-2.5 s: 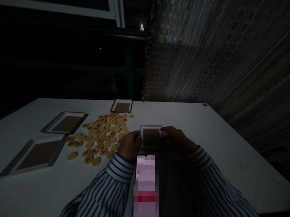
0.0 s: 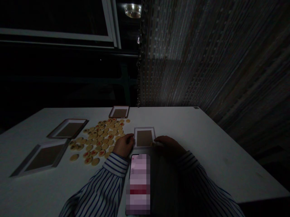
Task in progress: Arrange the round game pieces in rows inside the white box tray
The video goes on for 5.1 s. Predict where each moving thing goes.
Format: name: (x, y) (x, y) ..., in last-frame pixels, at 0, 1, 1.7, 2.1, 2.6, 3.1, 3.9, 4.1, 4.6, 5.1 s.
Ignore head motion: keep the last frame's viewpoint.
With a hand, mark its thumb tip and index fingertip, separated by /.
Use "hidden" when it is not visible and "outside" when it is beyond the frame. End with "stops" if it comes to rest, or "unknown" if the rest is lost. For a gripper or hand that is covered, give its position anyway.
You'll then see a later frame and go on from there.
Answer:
left hand: (133, 138)/(134, 135) (133, 138)/(134, 136) (133, 138)/(134, 135) (134, 138)/(134, 135) (133, 136)/(134, 134) (133, 138)/(134, 134) (112, 151)/(114, 145) (102, 152)/(103, 148) (83, 155)/(85, 151) (79, 149)/(82, 145)
right hand: (157, 147)/(155, 141) (156, 148)/(151, 142) (156, 146)/(151, 138) (156, 145)/(152, 138) (156, 142)/(155, 134) (159, 137)/(157, 131) (156, 137)/(153, 134) (154, 139)/(151, 136) (142, 143)/(139, 142) (125, 147)/(124, 144)

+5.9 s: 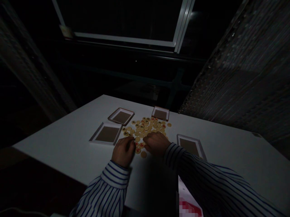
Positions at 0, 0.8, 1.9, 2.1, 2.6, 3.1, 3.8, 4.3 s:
round wooden game piece: hidden hidden (145, 140) (146, 140) (147, 142) (153, 142) (166, 143) (177, 144)
left hand: (133, 142)/(134, 138) (133, 142)/(134, 139) (143, 146)/(142, 138) (145, 146)/(143, 138) (148, 147)/(147, 140) (152, 147)/(151, 139) (166, 148)/(166, 140) (177, 148)/(177, 141)
right hand: (146, 145)/(147, 143) (148, 143)/(148, 144) (149, 139)/(146, 138) (149, 140)/(146, 139) (150, 142)/(146, 141) (156, 140)/(154, 138) (177, 139)/(173, 137) (188, 141)/(183, 140)

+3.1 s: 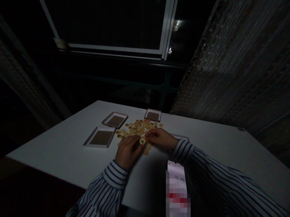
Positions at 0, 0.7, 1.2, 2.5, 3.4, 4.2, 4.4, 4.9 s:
round wooden game piece: (143, 141) (155, 141) (165, 142) (178, 140) (181, 144) (182, 143) stops
left hand: (142, 145)/(142, 138) (155, 145)/(155, 139) (164, 145)/(164, 139) (177, 143)/(178, 138) (181, 147)/(182, 143) (182, 145)/(182, 141) (181, 143)/(182, 141) (179, 142)/(180, 140)
right hand: (146, 139)/(144, 138) (164, 137)/(161, 135) (174, 138)/(170, 138) (186, 138)/(183, 138) (185, 143)/(181, 142) (186, 142)/(183, 141) (185, 143)/(181, 141) (183, 145)/(179, 140)

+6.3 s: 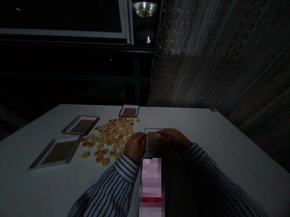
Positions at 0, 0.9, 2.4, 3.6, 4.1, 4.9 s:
right hand: (160, 139)/(157, 134) (161, 141)/(160, 140) unknown

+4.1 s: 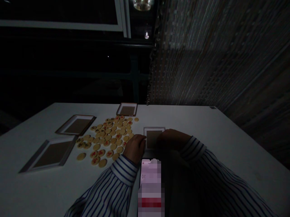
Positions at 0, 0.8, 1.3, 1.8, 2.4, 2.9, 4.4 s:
left hand: (144, 140)/(147, 138) (143, 140)/(147, 138) (150, 144)/(152, 141) (154, 148)/(158, 143) (155, 150)/(158, 144) (155, 150)/(158, 144) (152, 144)/(155, 141)
right hand: (162, 147)/(161, 147) (161, 146)/(160, 147) (163, 146)/(164, 146) (163, 146)/(164, 146) (164, 145)/(165, 146) (164, 146)/(164, 146) (165, 138)/(164, 140)

